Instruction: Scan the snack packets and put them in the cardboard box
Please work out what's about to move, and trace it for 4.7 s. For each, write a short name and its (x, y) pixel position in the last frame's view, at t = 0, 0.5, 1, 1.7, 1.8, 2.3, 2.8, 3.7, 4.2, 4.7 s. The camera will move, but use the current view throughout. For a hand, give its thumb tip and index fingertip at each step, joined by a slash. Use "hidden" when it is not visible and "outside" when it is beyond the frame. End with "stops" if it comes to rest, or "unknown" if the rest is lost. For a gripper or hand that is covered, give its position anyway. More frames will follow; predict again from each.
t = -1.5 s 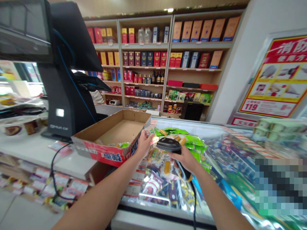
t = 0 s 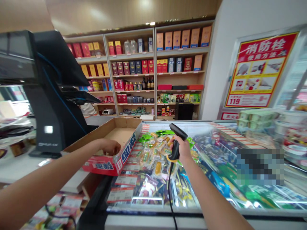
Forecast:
black handheld barcode scanner: (177, 140) (176, 140) (176, 141) (168, 147) (166, 147) (164, 149) (164, 149) (174, 141) stops
small clear snack packet: hidden hidden hidden (146, 139) (146, 138) (146, 138) (147, 138) (152, 129) hidden hidden
right hand: (173, 135)/(174, 138) (172, 135)/(173, 139) (172, 136)/(173, 139) (163, 144)/(163, 150) (160, 146)/(161, 152) (158, 149)/(160, 156) (158, 148)/(160, 155) (170, 137)/(170, 141) stops

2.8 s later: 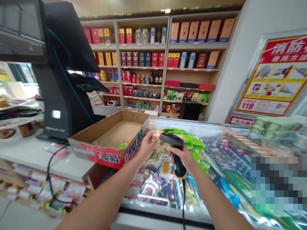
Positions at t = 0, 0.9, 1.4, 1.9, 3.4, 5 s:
black handheld barcode scanner: (176, 149) (186, 142) (186, 143) (184, 143) (173, 151) (180, 145)
small clear snack packet: (156, 135) (161, 125) hidden hidden hidden hidden
left hand: (160, 140)/(159, 132) (164, 127)/(164, 125) (122, 137)/(122, 131) unknown
right hand: (169, 147)/(170, 155) (182, 137)/(181, 141) (181, 137)/(180, 143) (180, 138)/(180, 143) (167, 151)/(169, 155) (175, 141)/(176, 149)

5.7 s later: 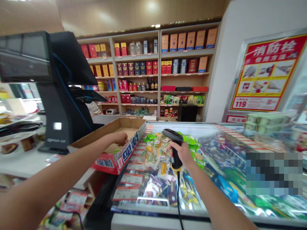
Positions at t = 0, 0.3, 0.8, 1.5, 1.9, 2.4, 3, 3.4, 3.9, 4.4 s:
black handheld barcode scanner: (175, 144) (174, 145) (170, 148) (168, 150) (169, 150) (173, 147) stops
small clear snack packet: hidden (140, 124) (149, 137) (150, 139) (150, 140) (157, 142) hidden hidden hidden hidden
green snack pouch: (118, 150) (118, 150) (118, 150) (118, 150) (118, 150) (118, 150) (118, 150) (118, 147) (118, 143) (146, 129)
right hand: (170, 142)/(170, 148) (169, 142)/(170, 149) (165, 148)/(166, 154) (162, 149)/(163, 153) (163, 148)/(164, 154) (168, 143)/(169, 148) stops

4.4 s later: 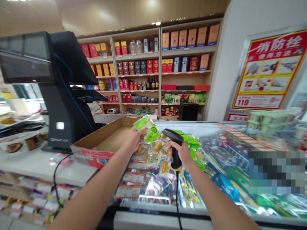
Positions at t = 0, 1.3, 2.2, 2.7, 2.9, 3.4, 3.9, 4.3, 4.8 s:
black handheld barcode scanner: (175, 144) (170, 148) (177, 143) (177, 143) (177, 144) (176, 144) (176, 144) (173, 148) (172, 148)
green snack pouch: (147, 128) (145, 144) (159, 175) stops
small clear snack packet: hidden hidden hidden hidden hidden (127, 129) (150, 138) stops
left hand: (147, 128)/(145, 126) (151, 143)/(152, 144) (141, 130)/(140, 128) (112, 133)/(110, 134) (102, 154)/(106, 151) (125, 126)/(120, 124) (150, 137)/(148, 132) (150, 139)/(146, 138) (152, 141)/(143, 144)
right hand: (169, 142)/(170, 147) (163, 151)/(166, 155) (172, 140)/(172, 145) (171, 140)/(171, 146) (171, 140)/(171, 146) (171, 141)/(170, 147) (171, 141)/(171, 147) (167, 145)/(167, 149) (166, 146)/(166, 150)

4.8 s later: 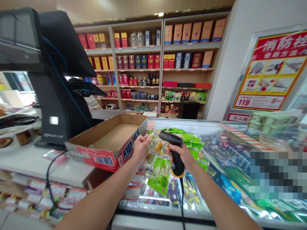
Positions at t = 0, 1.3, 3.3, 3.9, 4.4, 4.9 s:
black handheld barcode scanner: (175, 148) (183, 141) (180, 143) (179, 144) (178, 145) (172, 149)
small clear snack packet: (150, 137) (160, 135) hidden hidden hidden hidden
clear packet with orange snack: hidden hidden (107, 149) (130, 121) (153, 139) (153, 140)
left hand: (153, 139)/(144, 142) (160, 138)/(153, 139) (103, 155)/(101, 151) (130, 124)/(132, 121) (156, 137)/(156, 137) (157, 140)/(156, 137)
right hand: (169, 145)/(168, 150) (179, 137)/(178, 139) (175, 139)/(174, 143) (174, 140)/(173, 144) (173, 142)/(172, 146) (165, 148)/(167, 154)

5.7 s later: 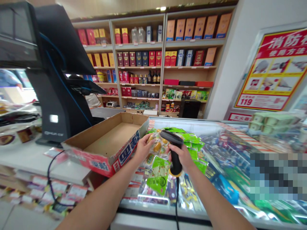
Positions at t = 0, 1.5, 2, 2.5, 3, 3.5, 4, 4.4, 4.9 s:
black handheld barcode scanner: (174, 148) (179, 144) (178, 144) (176, 147) (169, 153) (167, 153) (170, 151) (183, 141) (185, 141)
clear packet with orange snack: (151, 139) (160, 165) stops
clear packet with orange snack: hidden hidden (142, 127) (149, 137) (144, 135) (147, 139) (148, 136) hidden hidden
left hand: (156, 140)/(155, 135) (106, 150)/(106, 147) (141, 120)/(144, 121) (153, 139)/(152, 134) (144, 132)/(143, 130) (146, 133)/(146, 131) (148, 135)/(147, 131) (161, 160)/(167, 152) (158, 198)/(164, 167)
right hand: (169, 145)/(168, 150) (175, 139)/(174, 144) (174, 140)/(173, 143) (170, 144)/(169, 148) (162, 154)/(165, 159) (161, 155)/(164, 162) (165, 150)/(166, 155) (179, 137)/(179, 140) (180, 136)/(181, 139)

